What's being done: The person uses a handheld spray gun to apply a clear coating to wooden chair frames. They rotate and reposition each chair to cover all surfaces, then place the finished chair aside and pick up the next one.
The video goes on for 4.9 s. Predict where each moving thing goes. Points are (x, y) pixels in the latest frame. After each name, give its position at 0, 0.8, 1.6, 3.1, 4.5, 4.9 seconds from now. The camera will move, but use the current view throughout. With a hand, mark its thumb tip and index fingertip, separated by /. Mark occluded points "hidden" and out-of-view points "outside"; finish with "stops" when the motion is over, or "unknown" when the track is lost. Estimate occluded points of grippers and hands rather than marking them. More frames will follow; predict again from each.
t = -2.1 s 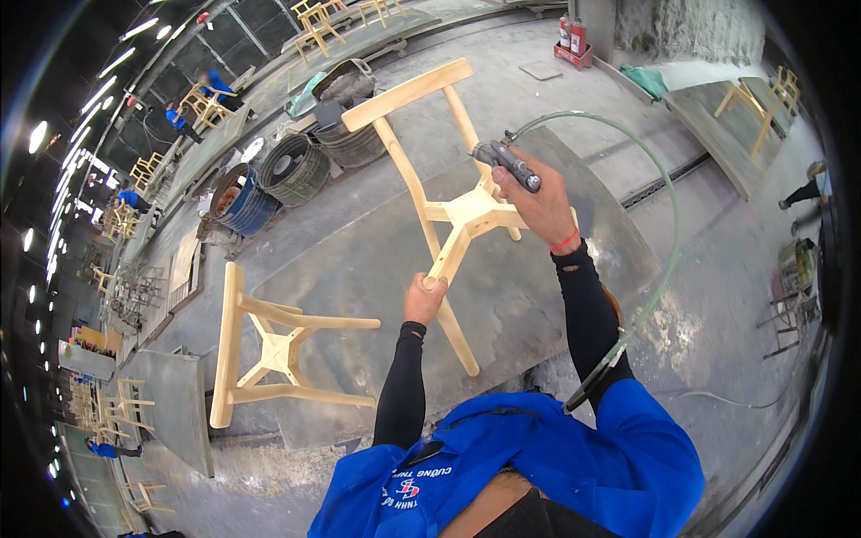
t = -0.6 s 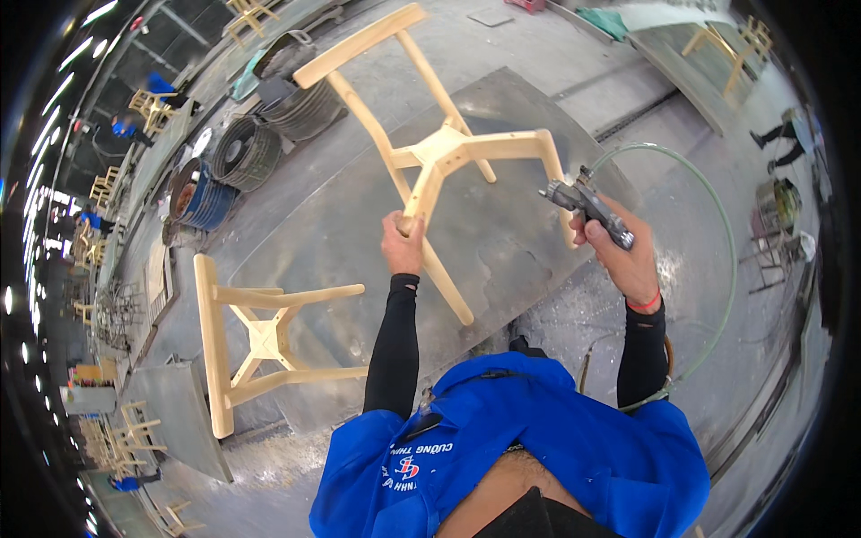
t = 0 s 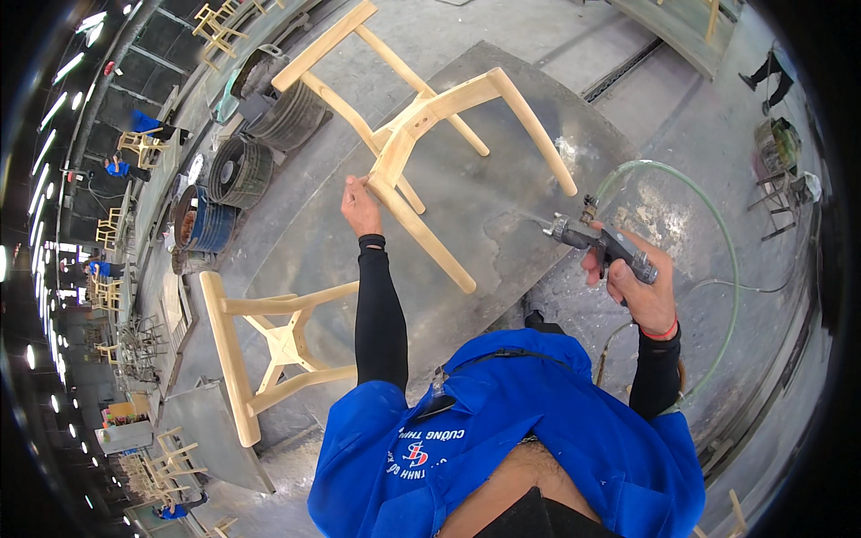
light wooden chair frame: (408, 128) (416, 121) (417, 118) (396, 125) (418, 97) (419, 96)
metal spray gun with hose: (601, 245) (679, 241) (701, 229) (587, 373) (507, 160) (547, 157)
left hand: (348, 179)/(369, 181) (359, 179)/(360, 181) (367, 166)/(365, 173) (345, 123)/(356, 143) (367, 141)/(356, 150) (371, 136)/(359, 144)
right hand: (612, 263)/(599, 228) (678, 259)/(679, 226) (708, 243)/(696, 215) (572, 402)/(589, 353) (497, 164)/(503, 154) (537, 161)/(545, 154)

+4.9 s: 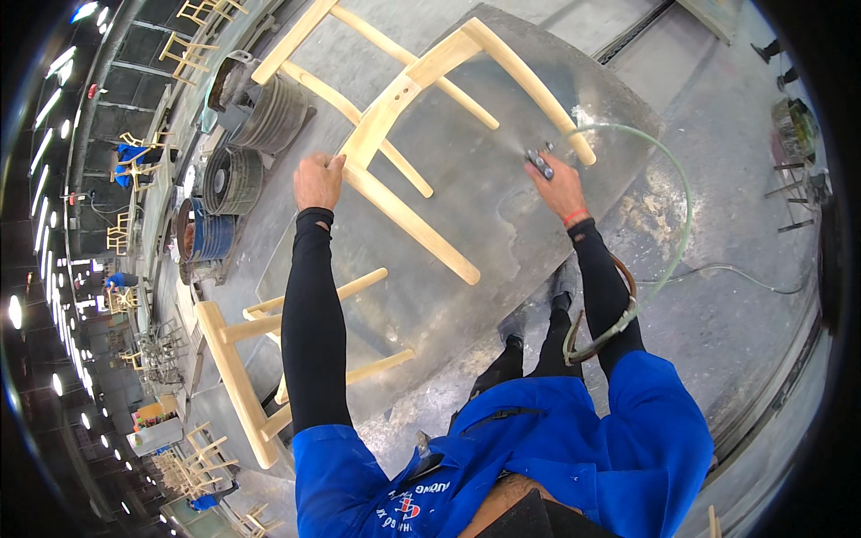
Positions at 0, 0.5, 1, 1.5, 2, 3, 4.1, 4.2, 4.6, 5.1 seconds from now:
light wooden chair frame: (390, 105) (433, 106) (478, 145) (425, 127) (427, 125) (405, 107) (383, 136) (385, 137) (391, 124) (403, 110)
metal spray gun with hose: (538, 161) (642, 264) (665, 331) (664, 310) (647, 319) (634, 360) (564, 424) (547, 426) (499, 428) (586, 378)
left hand: (342, 158)/(333, 166) (428, 207)/(411, 203) (445, 267)/(437, 252) (451, 232)/(435, 217) (450, 237)/(442, 228) (344, 194)/(351, 192) (317, 178)/(354, 166) (320, 171)/(357, 164) (331, 159)/(359, 163) (378, 169)/(375, 166)
right hand: (527, 168)/(537, 157) (634, 280)/(634, 247) (655, 339)/(664, 310) (657, 326)/(661, 288) (640, 340)/(644, 297) (634, 388)/(634, 329) (552, 443)/(564, 412) (535, 445)/(545, 415) (493, 435)/(494, 416) (570, 388)/(592, 356)

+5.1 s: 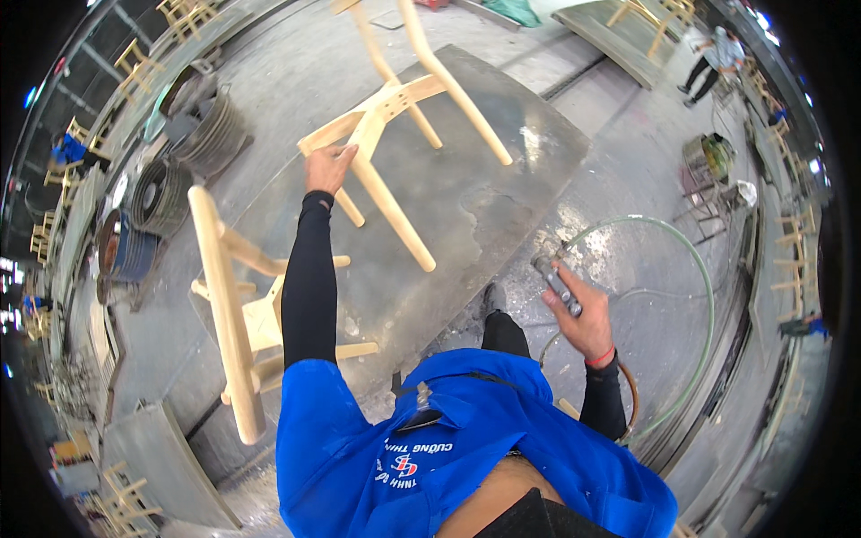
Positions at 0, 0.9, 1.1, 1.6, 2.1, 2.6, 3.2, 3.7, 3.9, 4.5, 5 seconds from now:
light wooden chair frame: (383, 105) (401, 99) (402, 102) (413, 99) (419, 94) (420, 92) (418, 88) (406, 74) (407, 74) (414, 67) (420, 64)
metal spray gun with hose: (557, 284) (609, 179) (619, 126) (638, 77) (646, 74) (610, 160) (567, 96) (528, 121) (517, 109) (551, 117) (584, 145)
left hand: (354, 149)/(346, 151) (343, 164)/(329, 171) (348, 168)/(336, 173) (371, 167)/(361, 172) (385, 162)/(375, 168) (386, 154)/(375, 160) (382, 147)/(375, 147) (350, 113)/(342, 116) (350, 107)/(339, 111) (353, 102)/(341, 105) (357, 74)/(334, 106)
right hand: (545, 297)/(556, 264) (606, 182)/(603, 175) (621, 133)/(611, 119) (643, 85)/(630, 67) (647, 82)/(639, 66) (605, 164)/(601, 153) (565, 106)/(560, 91) (524, 127)/(526, 117) (513, 115)/(515, 107) (550, 126)/(548, 107) (588, 160)/(577, 137)

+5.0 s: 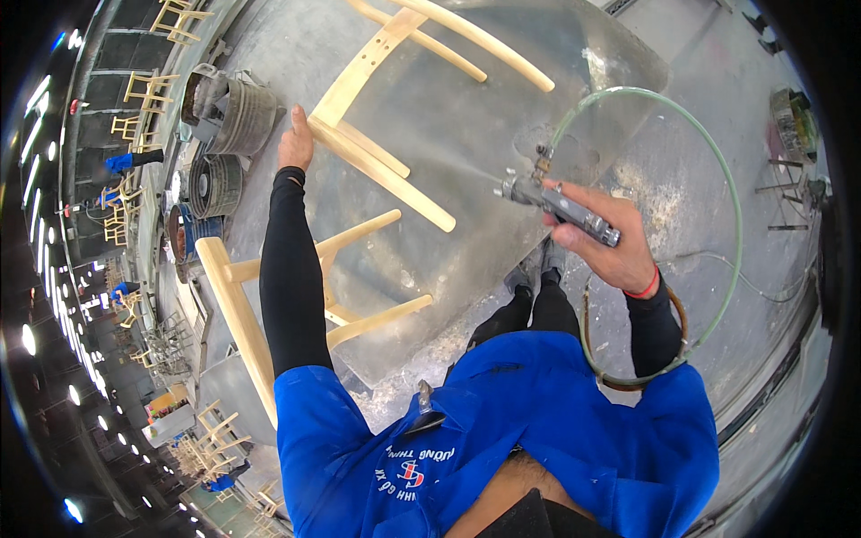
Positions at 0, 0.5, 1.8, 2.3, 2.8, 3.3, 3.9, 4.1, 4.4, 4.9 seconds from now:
light wooden chair frame: (379, 48) (409, 55) (516, 72) (530, 56) (535, 52) (541, 54) (524, 25) (507, 16) stops
metal spray gun with hose: (558, 207) (628, 267) (669, 277) (737, 304) (734, 518) hidden hidden hidden hidden hidden
left hand: (297, 106)/(301, 128) (394, 132)/(374, 128) (441, 126)/(424, 93) (557, 90)/(537, 82) (563, 85)/(544, 73) (557, 88)/(539, 75) (485, 21)/(482, 28) (457, 3)/(458, 11) (459, 0)/(462, 10) outside/(466, 6)
right hand: (558, 238)/(551, 190) (622, 278)/(623, 255) (661, 283)/(672, 270) (729, 319)/(735, 287) unknown

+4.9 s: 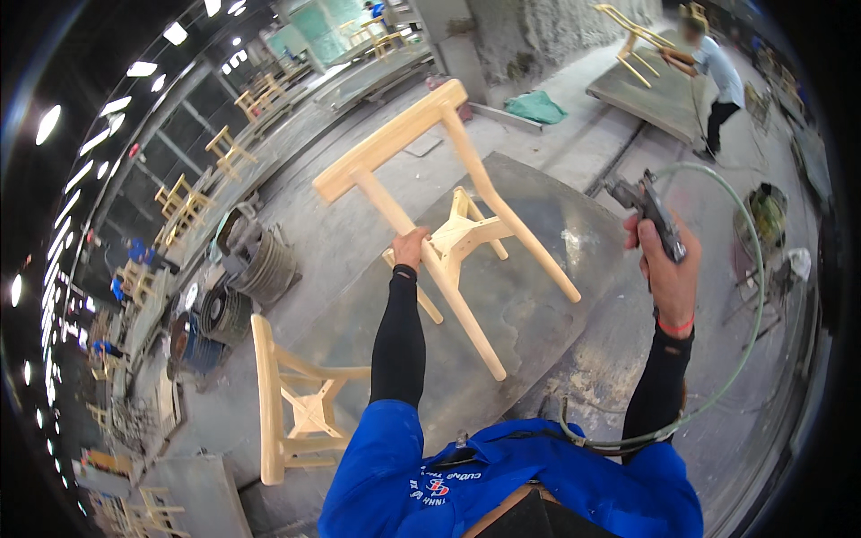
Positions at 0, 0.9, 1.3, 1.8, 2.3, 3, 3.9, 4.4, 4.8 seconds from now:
light wooden chair frame: (455, 239) (452, 243) (457, 234) (461, 231) (460, 232) (460, 230) (458, 233) (467, 224) (471, 217)
metal spray gun with hose: (648, 213) (617, 281) (622, 292) (637, 341) (593, 385) (552, 392) (506, 357) (557, 421) (590, 372)
left hand: (423, 229)/(427, 233) (386, 189)/(343, 161) (355, 160)/(343, 149) (336, 148)/(329, 150) (333, 141)/(329, 146) (347, 146)/(345, 130) (352, 131)/(352, 136) (363, 135)/(361, 117) (364, 134)/(369, 113)
right hand: (640, 225)/(638, 198) (602, 303)/(616, 260) (610, 305)/(619, 274) (626, 345)/(635, 332) (584, 405)/(596, 370) (540, 411)/(552, 379) (488, 384)/(510, 338) (548, 431)/(560, 409) (581, 382)/(592, 361)

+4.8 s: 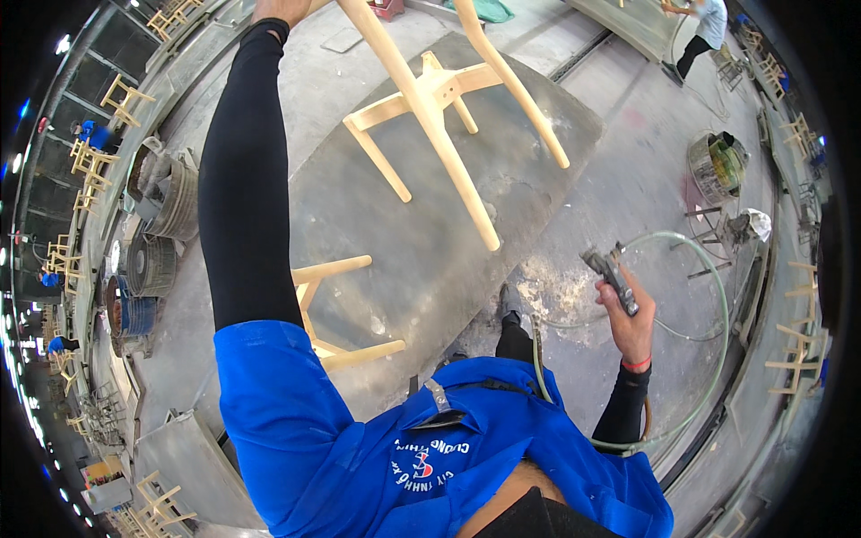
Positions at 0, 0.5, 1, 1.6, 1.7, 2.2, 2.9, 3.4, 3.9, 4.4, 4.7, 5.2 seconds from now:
light wooden chair frame: (433, 89) (448, 76) (458, 72) (467, 65) (468, 65) (511, 61) (573, 59) (644, 1) stops
metal spray gun with hose: (611, 277) (605, 185) (619, 175) (641, 192) (643, 187) (653, 146) (678, 210) (670, 237) (648, 212) (609, 220) (600, 221) (637, 132)
left hand: outside outside outside outside outside outside (552, 40)/(529, 15) (675, 189)/(669, 153) (655, 170)/(649, 145) (647, 155)/(640, 132) (640, 157)/(633, 134) (691, 77)/(675, 52)
right hand: (602, 289)/(610, 264) (598, 202)/(601, 170) (611, 187)/(615, 160) (633, 202)/(640, 181) (635, 197)/(642, 176) (650, 159)/(652, 136) (671, 216)/(678, 202) (663, 246)/(665, 222) (645, 217)/(638, 195) (612, 230)/(602, 205) (601, 233)/(590, 208) (642, 139)/(625, 124)

